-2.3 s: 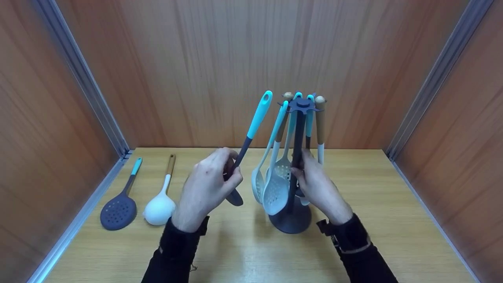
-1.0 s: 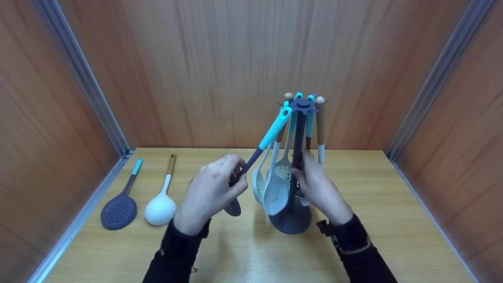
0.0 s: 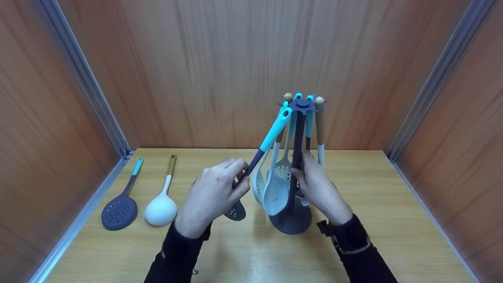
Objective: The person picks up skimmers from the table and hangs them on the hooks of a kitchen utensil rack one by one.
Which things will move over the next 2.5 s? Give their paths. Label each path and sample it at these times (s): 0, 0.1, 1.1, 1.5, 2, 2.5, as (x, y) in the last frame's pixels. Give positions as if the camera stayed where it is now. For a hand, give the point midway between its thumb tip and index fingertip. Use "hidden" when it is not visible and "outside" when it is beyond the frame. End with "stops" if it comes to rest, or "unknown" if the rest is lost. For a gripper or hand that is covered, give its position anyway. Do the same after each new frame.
dark skimmer with turquoise handle: (254, 163) (257, 165) (269, 168) (274, 168) stops
left hand: (242, 177) (245, 180) (264, 181) (271, 181) (274, 179) (275, 178)

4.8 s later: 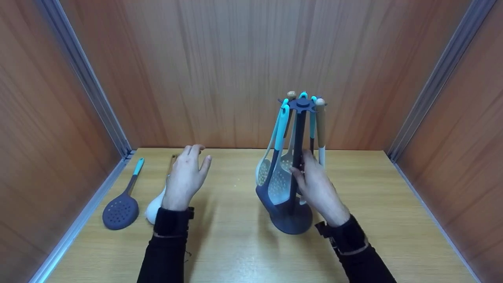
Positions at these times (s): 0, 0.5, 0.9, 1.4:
left hand: (203, 153) (191, 156) (184, 160) (177, 165)

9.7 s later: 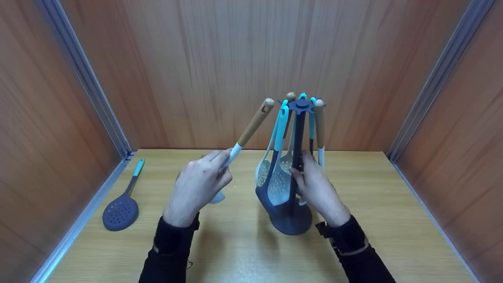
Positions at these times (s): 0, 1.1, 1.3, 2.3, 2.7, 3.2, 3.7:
white ladle with wooden handle: (233, 154) (240, 175) (241, 176) (246, 179) (250, 179) (250, 180) (244, 162)
left hand: (223, 160) (229, 187) (231, 189) (237, 188) (242, 188) (242, 187) (239, 171)

